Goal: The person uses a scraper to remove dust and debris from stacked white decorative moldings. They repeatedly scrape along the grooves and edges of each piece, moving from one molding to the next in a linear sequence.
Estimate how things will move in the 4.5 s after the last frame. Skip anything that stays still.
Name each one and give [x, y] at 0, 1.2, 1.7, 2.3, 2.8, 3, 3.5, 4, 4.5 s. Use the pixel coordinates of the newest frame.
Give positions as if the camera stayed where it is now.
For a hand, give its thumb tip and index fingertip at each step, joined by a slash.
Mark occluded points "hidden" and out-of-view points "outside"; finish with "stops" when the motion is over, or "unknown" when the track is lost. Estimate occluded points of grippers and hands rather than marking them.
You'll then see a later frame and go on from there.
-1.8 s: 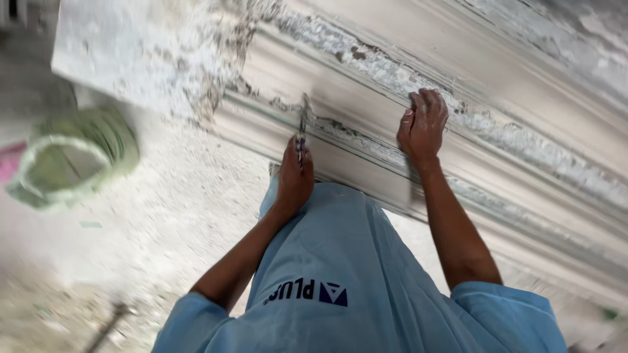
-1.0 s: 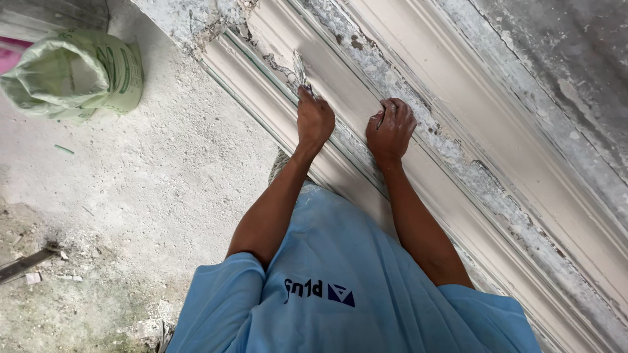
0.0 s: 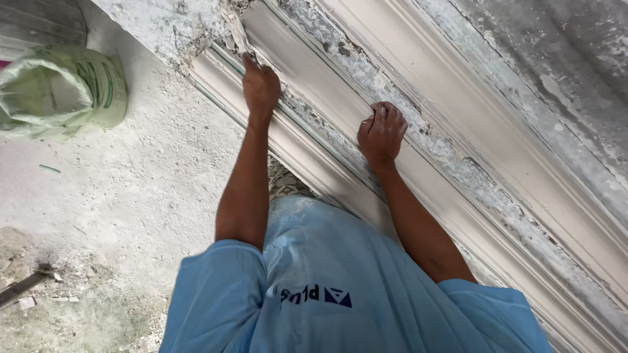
plaster-covered metal scraper: [243, 47] [266, 80] [278, 77] [286, 103] [281, 107] [269, 89] [287, 111] [316, 140] [301, 127]
left hand: [270, 68]/[247, 53] [238, 82]/[257, 83] [248, 76]/[264, 76] [257, 99]/[272, 99] [249, 99]/[265, 101] [249, 99]/[265, 100] [264, 108]/[277, 111] [285, 132]/[304, 135] [264, 119]/[287, 117]
right hand: [371, 119]/[372, 106] [367, 196]/[385, 190] [365, 199]/[383, 196] [357, 207]/[376, 203] [352, 208]/[371, 205] [352, 206]/[371, 204] [350, 207]/[369, 204] [349, 206]/[368, 203] [345, 204]/[363, 201]

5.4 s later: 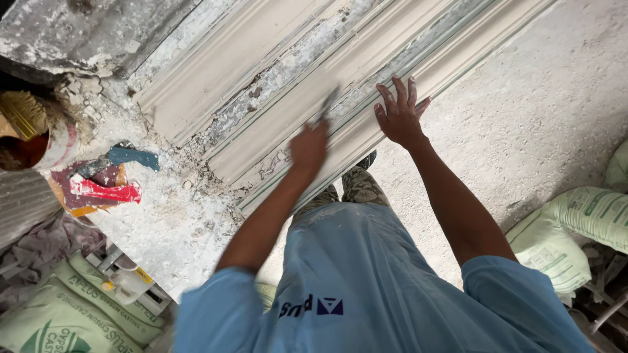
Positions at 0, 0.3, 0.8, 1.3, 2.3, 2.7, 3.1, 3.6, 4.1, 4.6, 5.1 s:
plaster-covered metal scraper: [326, 106] [354, 83] [349, 80] [346, 85] [408, 50] [401, 54] [417, 22] [419, 14] outside outside outside
left hand: [325, 132]/[327, 120] [351, 108]/[354, 96] [336, 120]/[337, 107] [331, 123]/[335, 106] [403, 75]/[407, 55] [396, 81]/[400, 67] [400, 64]/[403, 49] [409, 47]/[399, 52] outside [460, 15]/outside [465, 7]/outside
right hand: [376, 107]/[377, 87] [376, 103]/[378, 82] [359, 132]/[363, 102] [462, 7]/outside [474, 8]/outside [470, 20]/[471, 6] [478, 18]/outside outside outside outside outside

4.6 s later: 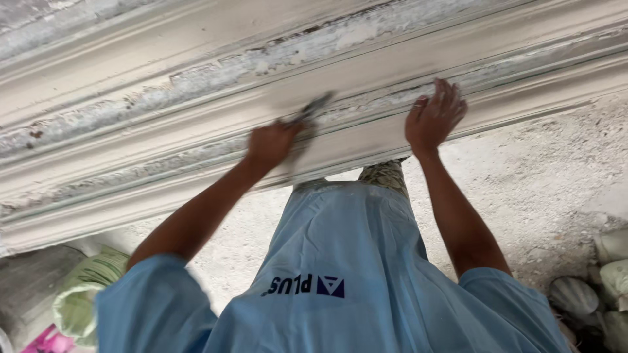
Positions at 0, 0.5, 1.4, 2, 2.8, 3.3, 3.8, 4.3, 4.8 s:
plaster-covered metal scraper: [309, 110] [314, 110] [463, 63] [526, 47] [602, 23] [563, 39] [606, 26] outside outside
left hand: [299, 136]/[308, 122] [310, 129]/[322, 113] [443, 90]/[444, 81] [530, 68]/[525, 53] [576, 52]/[578, 45] [550, 70]/[555, 58] [581, 52]/[585, 43] outside outside
right hand: [424, 94]/[439, 76] [570, 40]/[598, 17] [565, 40]/[590, 16] outside outside outside outside outside outside

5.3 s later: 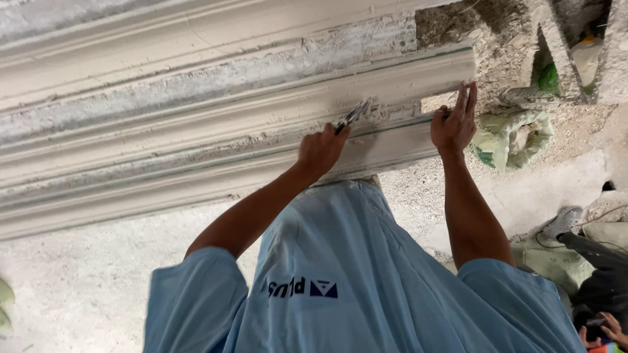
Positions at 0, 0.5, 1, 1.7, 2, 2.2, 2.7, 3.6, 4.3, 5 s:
plaster-covered metal scraper: [352, 116] [366, 106] [358, 107] [402, 103] [416, 102] [451, 98] [406, 106] [160, 258] [29, 302] outside
left hand: [347, 139]/[354, 126] [348, 126]/[357, 116] [361, 124]/[368, 115] [404, 121]/[409, 110] [422, 119]/[421, 110] [440, 117]/[445, 103] [393, 135]/[408, 112] [180, 268]/[165, 265] [43, 304]/[40, 303] outside
right hand: [447, 109]/[467, 79] [440, 99]/[464, 73] [446, 91]/[471, 69] [457, 96]/[472, 71] [459, 99]/[474, 71] [461, 95]/[475, 69] [471, 82]/[494, 59] [191, 225]/[197, 216] [3, 241]/[15, 235] outside

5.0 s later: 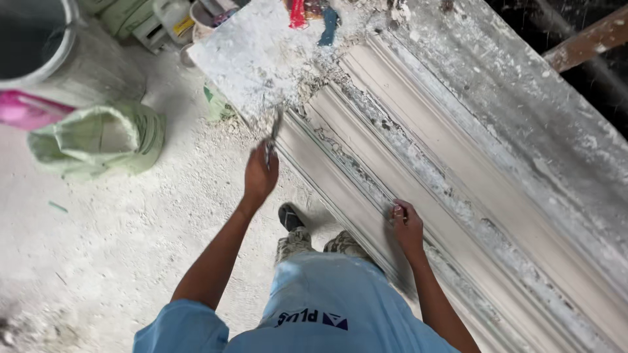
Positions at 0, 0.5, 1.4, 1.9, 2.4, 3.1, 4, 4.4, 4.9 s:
plaster-covered metal scraper: [274, 135] [369, 167] [368, 132] [322, 88] [362, 148] [470, 249] [473, 256] [453, 233] [482, 263]
left hand: [276, 156]/[269, 141] [364, 177]/[362, 169] [350, 132]/[350, 129] [321, 97]/[318, 77] [353, 146]/[356, 141] [466, 241]/[466, 241] [469, 256]/[483, 242] [449, 231]/[450, 223] [472, 243]/[479, 250]
right hand: [396, 207]/[395, 202] [362, 195]/[374, 168] [373, 143]/[369, 130] [323, 103]/[329, 98] [408, 257]/[422, 251] [421, 275]/[436, 274] outside outside outside

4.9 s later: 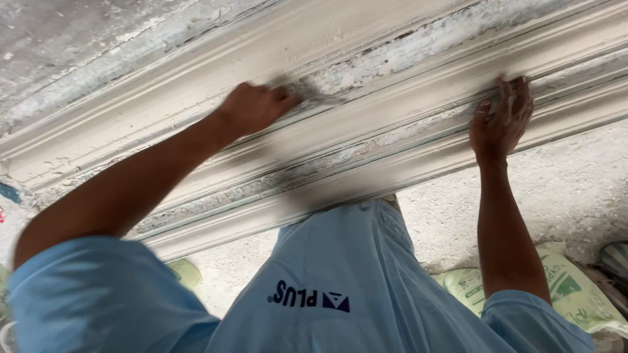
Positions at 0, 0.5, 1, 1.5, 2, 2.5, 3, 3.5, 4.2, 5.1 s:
plaster-covered metal scraper: [312, 98] [333, 91] [369, 76] [343, 90] [340, 95] [345, 88] [380, 70] [438, 34] [437, 41] outside
left hand: [279, 105]/[295, 93] [295, 91]/[318, 79] [337, 77]/[347, 70] [304, 98]/[321, 83] [314, 95]/[333, 79] [323, 91]/[341, 73] [341, 75]/[359, 61] [391, 41]/[412, 26] [401, 48]/[415, 30] outside
right hand: [489, 97]/[502, 78] [489, 98]/[502, 79] [491, 98]/[507, 74] [488, 103]/[501, 82] [483, 107]/[495, 86] [482, 108]/[494, 85] [479, 105]/[493, 84] [473, 108]/[491, 84] outside outside

